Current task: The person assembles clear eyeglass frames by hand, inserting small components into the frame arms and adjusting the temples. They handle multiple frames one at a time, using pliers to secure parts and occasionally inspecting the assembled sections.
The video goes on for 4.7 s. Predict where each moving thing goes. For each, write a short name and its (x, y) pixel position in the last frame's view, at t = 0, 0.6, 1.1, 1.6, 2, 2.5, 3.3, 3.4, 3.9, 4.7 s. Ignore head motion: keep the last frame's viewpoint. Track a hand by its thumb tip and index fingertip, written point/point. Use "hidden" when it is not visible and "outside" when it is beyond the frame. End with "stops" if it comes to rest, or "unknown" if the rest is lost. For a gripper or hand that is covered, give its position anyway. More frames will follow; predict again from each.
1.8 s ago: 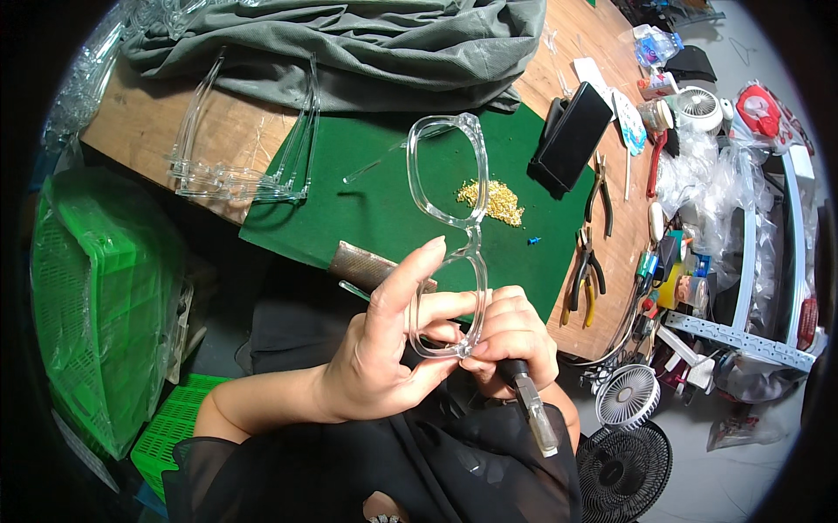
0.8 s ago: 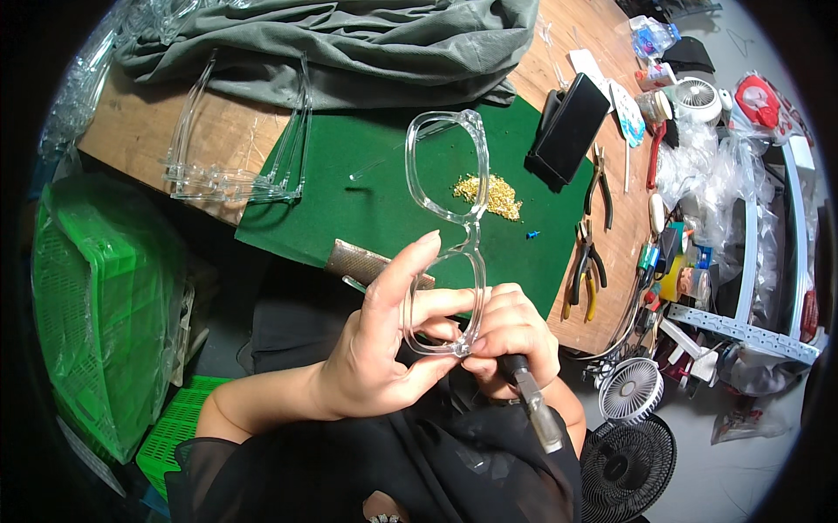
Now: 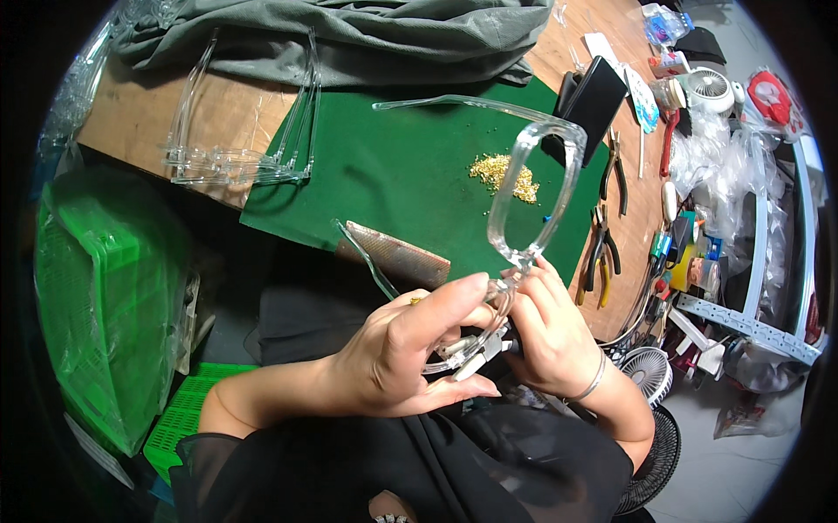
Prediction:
clear eyeglass frame: (516, 268) (542, 281) (520, 269) (452, 217) (423, 252) (408, 284) (447, 217) (427, 217) (464, 185) (487, 207)
black-handled pliers with white jaws: (508, 345) (508, 345) (497, 338) (489, 374) (483, 373) (469, 373) (506, 229) (507, 218) (518, 213) (548, 340)
left hand: (485, 389)/(474, 270) (491, 377)/(509, 294) (482, 364)/(471, 262) (472, 307)/(479, 229) (443, 312)/(470, 267) (425, 314)/(466, 289) (461, 340)/(422, 198) (437, 336)/(395, 196) (470, 327)/(421, 168) (471, 339)/(450, 202)
right hand: (509, 339)/(496, 299) (506, 326)/(504, 302) (497, 326)/(492, 302) (472, 415)/(443, 399) (463, 400)/(445, 412) (443, 390)/(439, 420) (501, 234)/(508, 219) (498, 225)/(502, 209) (496, 222)/(501, 215) (478, 330)/(495, 317)

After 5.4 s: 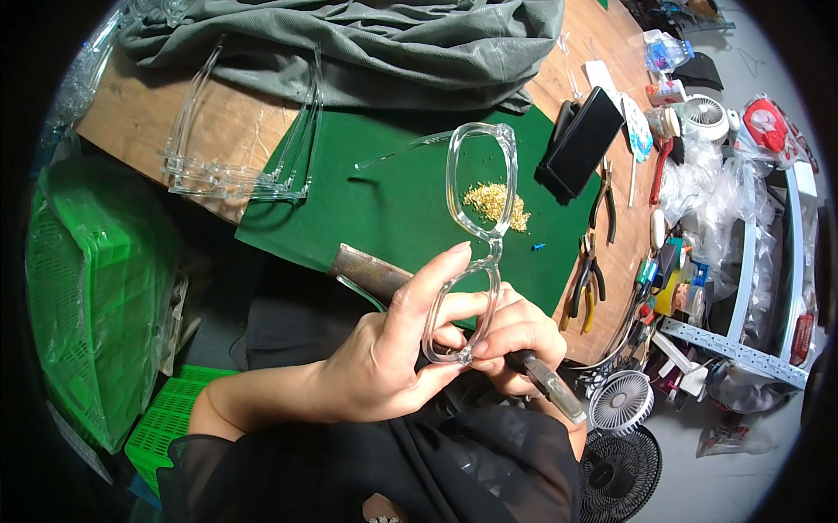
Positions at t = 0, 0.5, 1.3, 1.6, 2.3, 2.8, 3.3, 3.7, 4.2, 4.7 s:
clear eyeglass frame: (491, 248) (490, 253) (491, 270) (498, 282) (533, 324) (485, 248) (464, 199) (460, 206) (456, 207) (454, 214)
black-handled pliers with white jaws: (529, 365) (523, 367) (500, 353) (493, 362) (496, 375) (498, 347) (509, 296) (505, 304) (491, 358) (496, 358)
left hand: (456, 366)/(454, 243) (453, 363)/(453, 251) (466, 404)/(448, 256) (468, 400)/(463, 278) (462, 376)/(495, 336) (464, 390)/(437, 233) (364, 296)/(427, 181) (356, 257)/(429, 187) (443, 346)/(415, 192) (443, 346)/(427, 200)
right hand: (464, 361)/(478, 350) (459, 362)/(480, 354) (490, 356)/(488, 324) (485, 364)/(479, 333) (479, 368)/(479, 340) (467, 355)/(474, 317) (478, 301)/(484, 284) (475, 309)/(482, 292) (460, 377)/(458, 358) (472, 381)/(471, 352)

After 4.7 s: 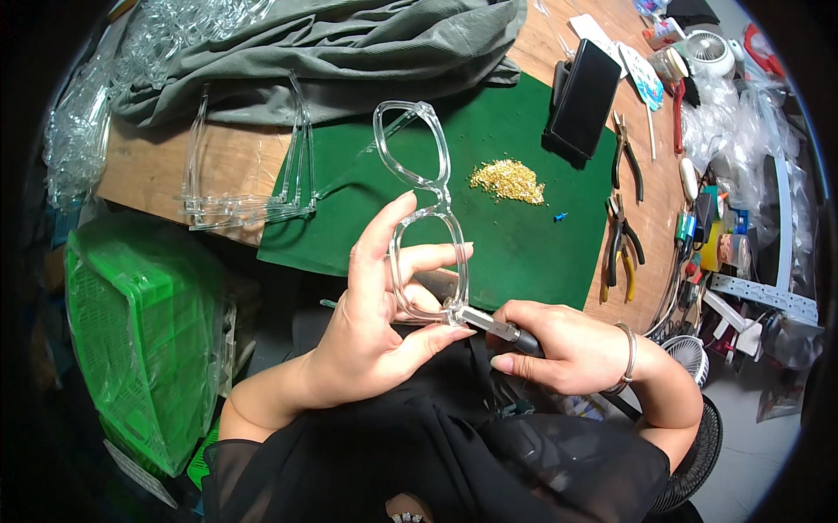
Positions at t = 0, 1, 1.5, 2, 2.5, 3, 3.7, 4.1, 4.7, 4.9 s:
clear eyeglass frame: (440, 199) (451, 189) (396, 244) (450, 312) (471, 339) (474, 336) (469, 337) (455, 339) stops
black-handled pliers with white jaws: (521, 340) (522, 278) (517, 228) (547, 236) (560, 346) (568, 333) (560, 327) (568, 315) (533, 371) (534, 371)
left hand: (456, 333)/(407, 191) (466, 341)/(407, 181) (417, 350)/(352, 206) (446, 344)/(457, 334) (477, 378)/(490, 310) (479, 380)/(493, 323) (471, 389)/(488, 324) (462, 391)/(476, 329) (464, 390)/(472, 342) (464, 388)/(469, 341)
right hand: (496, 367)/(496, 336) (498, 298)/(502, 274) (506, 234)/(512, 221) (518, 242)/(521, 236) (493, 318)/(506, 309) (495, 328)/(509, 313) (490, 330)/(503, 312) (514, 335)/(515, 314) (502, 390)/(509, 376) (502, 389)/(513, 379)

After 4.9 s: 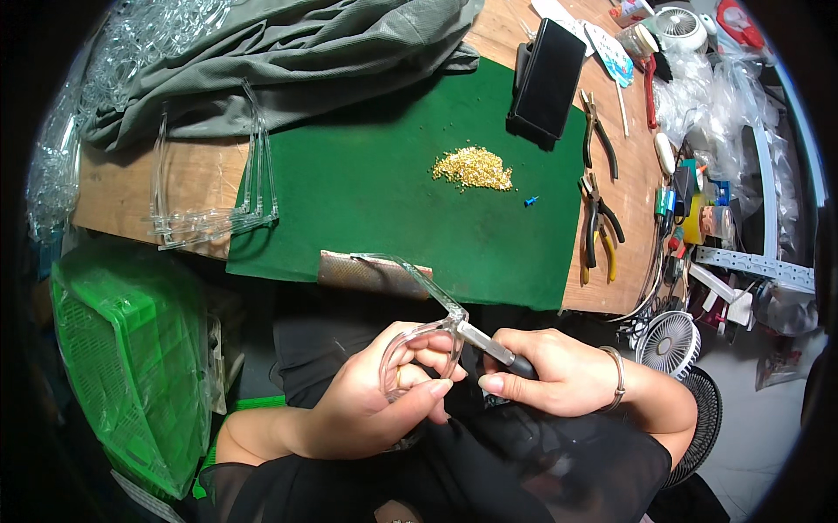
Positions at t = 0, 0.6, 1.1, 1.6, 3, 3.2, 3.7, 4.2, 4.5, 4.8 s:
clear eyeglass frame: (429, 340) (426, 334) (427, 332) (395, 329) (422, 337) (431, 341) stops
black-handled pliers with white jaws: (515, 363) (512, 354) (514, 347) (505, 226) (514, 322) (524, 337) (521, 338) (525, 340) (528, 336) (528, 328)
left hand: (441, 387)/(443, 338) (443, 378)/(444, 328) (448, 377)/(451, 328) (408, 381)/(409, 301) (441, 379)/(444, 314) (449, 380)/(451, 318) (449, 389)/(457, 323) stops
right hand: (482, 385)/(495, 373) (479, 376)/(493, 371) (477, 367)/(493, 361) (483, 245)/(492, 228) (449, 300)/(459, 298) (455, 320)/(474, 305) (458, 328)/(467, 314) (452, 336)/(461, 322) (458, 341)/(468, 323) (453, 339)/(468, 317)

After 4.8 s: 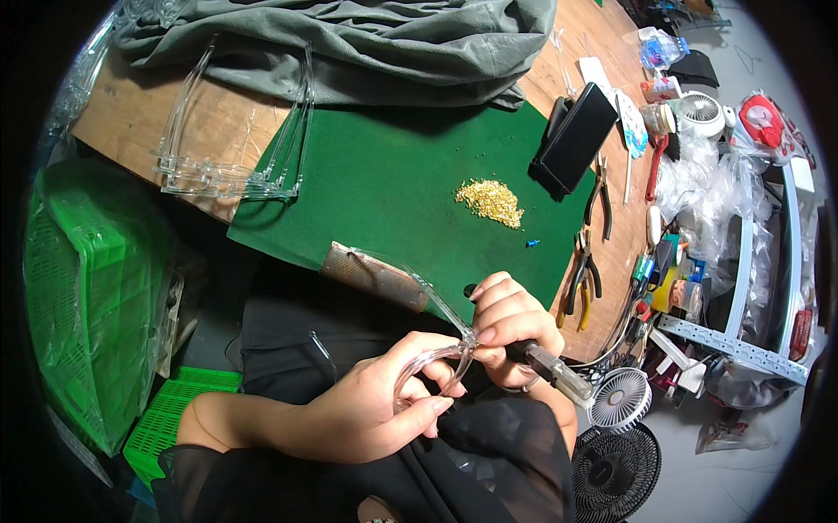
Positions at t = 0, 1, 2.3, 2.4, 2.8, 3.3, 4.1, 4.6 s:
clear eyeglass frame: (439, 358) (437, 359) (424, 360) (423, 360) (403, 357) (385, 383) (354, 319) (376, 266)
black-handled pliers with white jaws: (533, 356) (526, 364) (486, 389) (485, 388) (505, 321) (498, 304) (471, 265) (494, 233)
left hand: (443, 406)/(458, 346) (438, 407)/(454, 348) (426, 401)/(439, 360) (426, 399)/(437, 359) (414, 404)/(437, 336) (409, 394)/(441, 326) (405, 406)/(388, 342) (410, 327)/(395, 286)
right hand: (461, 354)/(481, 337) (462, 356)/(479, 341) (449, 399)/(465, 397) (447, 398)/(466, 393) (474, 342)/(475, 319) (468, 315)/(469, 281) (471, 275)/(474, 232) (481, 243)/(490, 229)

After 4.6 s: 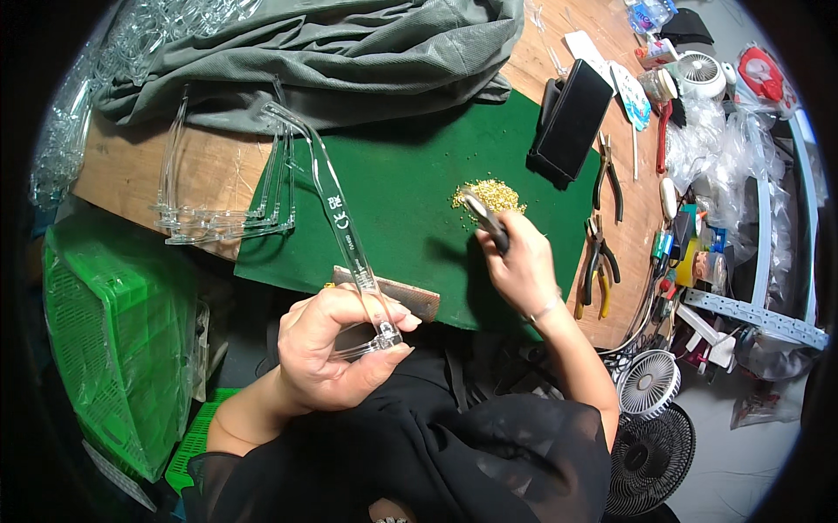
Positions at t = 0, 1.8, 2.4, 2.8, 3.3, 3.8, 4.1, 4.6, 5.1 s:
clear eyeglass frame: (367, 294) (426, 335) (417, 338) (422, 342) (387, 317) (367, 320) (383, 313) (407, 297) (405, 294)
black-handled pliers with white jaws: (496, 234) (525, 382) (523, 361) (502, 368) (498, 378) (494, 383) (491, 364) (498, 239) (485, 224)
left hand: (407, 349)/(386, 313) (451, 389)/(460, 324) (443, 396)/(457, 337) (443, 400)/(462, 351) (442, 390)/(475, 367) (452, 414)/(467, 374) (446, 397)/(464, 352) (442, 389)/(430, 318) (444, 363)/(444, 289)
right hand: (485, 245)/(492, 230) (451, 380)/(468, 366) (483, 362)/(485, 332) (495, 366)/(479, 335) (482, 366)/(481, 343) (477, 362)/(481, 350) (472, 361)/(473, 333) (487, 252)/(495, 237) (476, 233)/(488, 230)

